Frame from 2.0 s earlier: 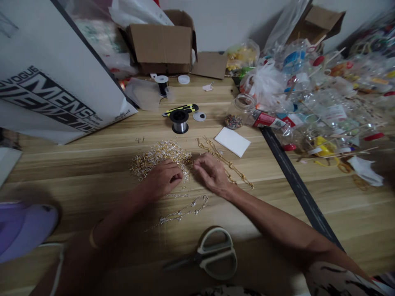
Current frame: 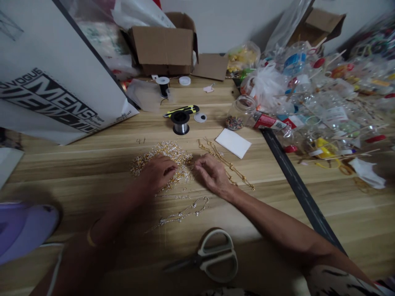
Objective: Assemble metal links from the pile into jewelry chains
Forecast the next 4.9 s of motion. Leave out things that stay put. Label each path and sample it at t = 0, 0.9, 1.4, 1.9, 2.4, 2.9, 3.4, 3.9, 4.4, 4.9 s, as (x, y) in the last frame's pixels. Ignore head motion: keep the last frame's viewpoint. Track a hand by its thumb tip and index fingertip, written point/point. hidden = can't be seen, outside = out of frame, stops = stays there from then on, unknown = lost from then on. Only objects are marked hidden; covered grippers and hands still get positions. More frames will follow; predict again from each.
left hand: (176, 169)/(178, 170) (179, 168)/(182, 168) (180, 169)/(184, 167) (174, 165)/(176, 165) (176, 167)/(175, 170) (172, 171)/(169, 174) (178, 169)/(178, 173) (176, 172)/(175, 176) (175, 173)/(173, 175) (179, 171)/(180, 174)

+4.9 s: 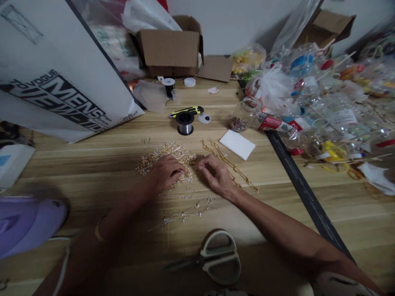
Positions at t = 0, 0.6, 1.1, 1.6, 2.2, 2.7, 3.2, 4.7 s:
left hand: (183, 171)/(184, 174) (178, 171)/(177, 174) (174, 169)/(173, 173) (176, 171)/(174, 175) (178, 170)/(175, 174) (188, 169)/(186, 171) (194, 171)/(190, 175) (197, 173)/(194, 175)
right hand: (201, 167)/(200, 170) (200, 168)/(199, 171) (200, 168)/(199, 171) (200, 168)/(199, 170) (200, 168)/(199, 170) (201, 169)/(199, 172) (200, 174)/(198, 174) (198, 176)/(196, 176)

